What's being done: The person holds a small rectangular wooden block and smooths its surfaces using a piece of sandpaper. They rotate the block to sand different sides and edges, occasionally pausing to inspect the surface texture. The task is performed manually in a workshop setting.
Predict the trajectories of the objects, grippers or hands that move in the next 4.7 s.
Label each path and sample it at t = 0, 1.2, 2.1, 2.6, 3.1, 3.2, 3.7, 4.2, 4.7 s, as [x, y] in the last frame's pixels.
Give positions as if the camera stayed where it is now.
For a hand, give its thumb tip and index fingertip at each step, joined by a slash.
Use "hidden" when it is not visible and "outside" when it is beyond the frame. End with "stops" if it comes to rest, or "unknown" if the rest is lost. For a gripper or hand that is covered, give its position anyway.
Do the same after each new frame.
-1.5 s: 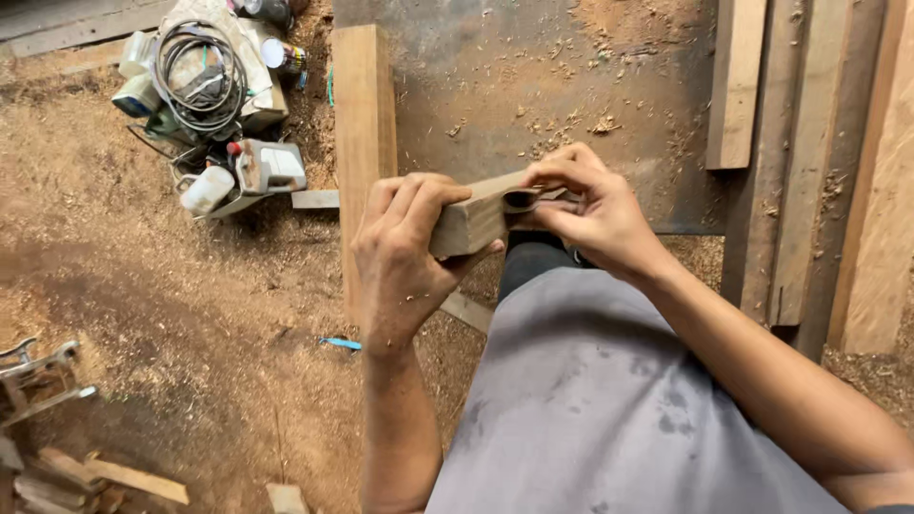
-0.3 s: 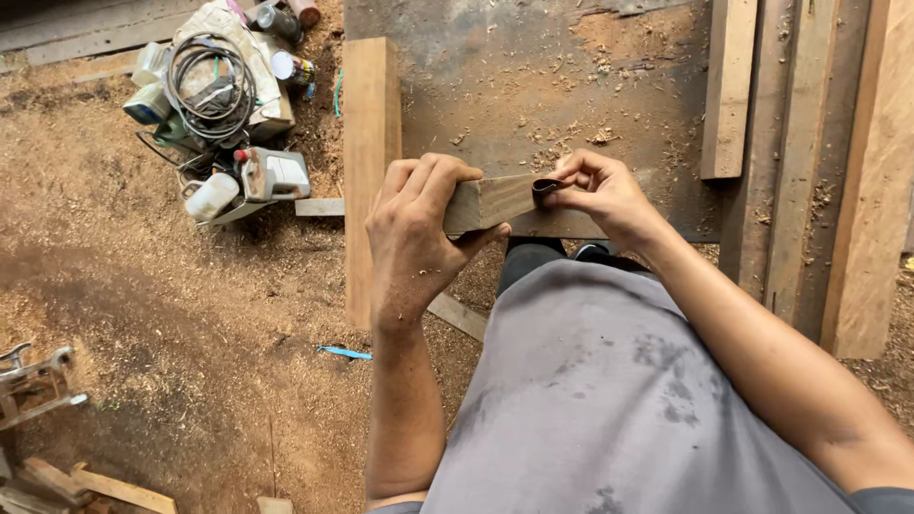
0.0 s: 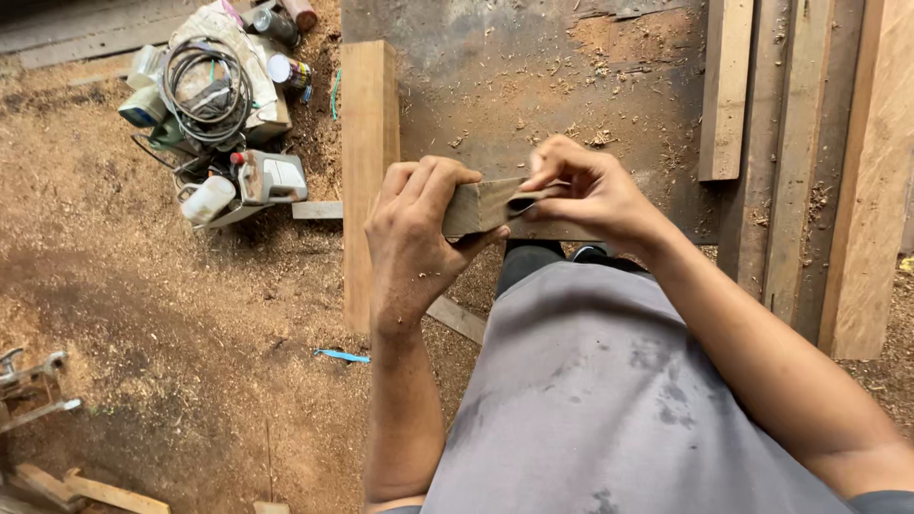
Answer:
small rectangular wooden block: [500, 204] [468, 202] [466, 206] [451, 215] [444, 216] [437, 223] [420, 217] [432, 220] [439, 209]
folded dark sandpaper: [528, 203] [540, 192] [524, 192] [501, 213] [532, 204] [494, 214] [456, 227] [484, 207] [510, 192]
left hand: [517, 228]/[472, 177] [486, 233]/[450, 169] [488, 242]/[449, 185] [472, 236]/[433, 188] [455, 245]/[410, 196] [454, 245]/[410, 195] [429, 240]/[386, 195] [435, 245]/[390, 197] [437, 241]/[392, 197]
right hand: [537, 213]/[536, 194] [532, 208]/[528, 169] [518, 216]/[510, 172] [506, 226]/[495, 189] [531, 218]/[526, 192] [507, 226]/[496, 195] [477, 237]/[461, 207] [500, 218]/[486, 188] [520, 209]/[505, 176]

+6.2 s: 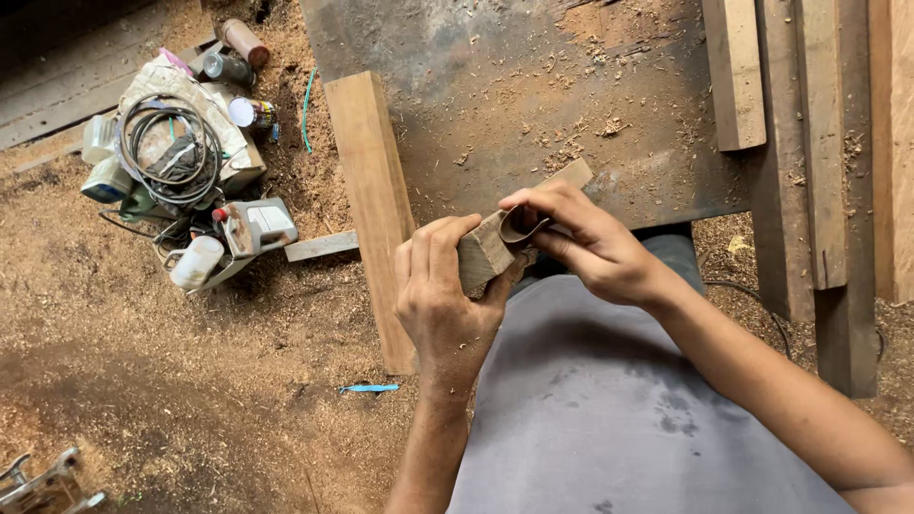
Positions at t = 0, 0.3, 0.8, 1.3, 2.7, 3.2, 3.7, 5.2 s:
small rectangular wooden block: [511, 233] [523, 239] [544, 262] [593, 244] [549, 247] [556, 231] [546, 234] [547, 202]
folded dark sandpaper: [523, 223] [543, 207] [574, 212] [609, 211] [535, 222] [522, 220] [522, 276] [552, 188]
left hand: [529, 258]/[475, 219] [527, 264]/[484, 218] [582, 277]/[516, 206] [627, 250]/[567, 178] [472, 241]/[488, 243] [492, 237]/[493, 241] [483, 231]/[490, 237] [537, 241]/[512, 173]
right hand: [551, 233]/[526, 203] [554, 226]/[533, 191] [582, 263]/[562, 234] [623, 235]/[606, 226] [550, 250]/[527, 228] [546, 225]/[532, 217] [561, 285]/[541, 272] [564, 211]/[571, 196]

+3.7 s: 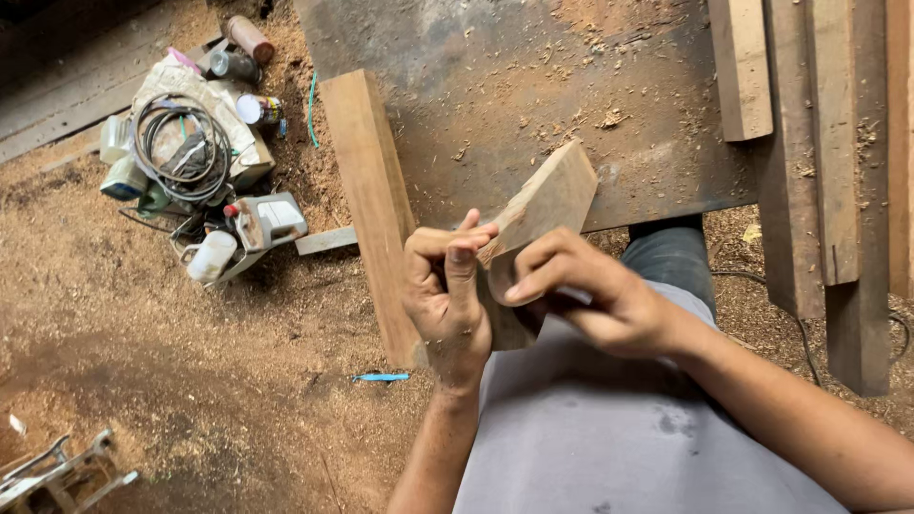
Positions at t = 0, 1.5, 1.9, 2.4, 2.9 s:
small rectangular wooden block: [531, 240] [532, 206] [566, 239] [570, 217] [560, 226]
folded dark sandpaper: [514, 280] [549, 182] [581, 211] [542, 252] [573, 199]
left hand: [464, 241]/[474, 244] [527, 245]/[490, 181] [562, 277]/[527, 217] [550, 280]/[515, 201] [549, 273]/[513, 216]
right hand: [556, 287]/[533, 275] [563, 206]/[569, 190] [594, 234]/[573, 197] [583, 263]/[554, 256] [594, 245]/[565, 234]

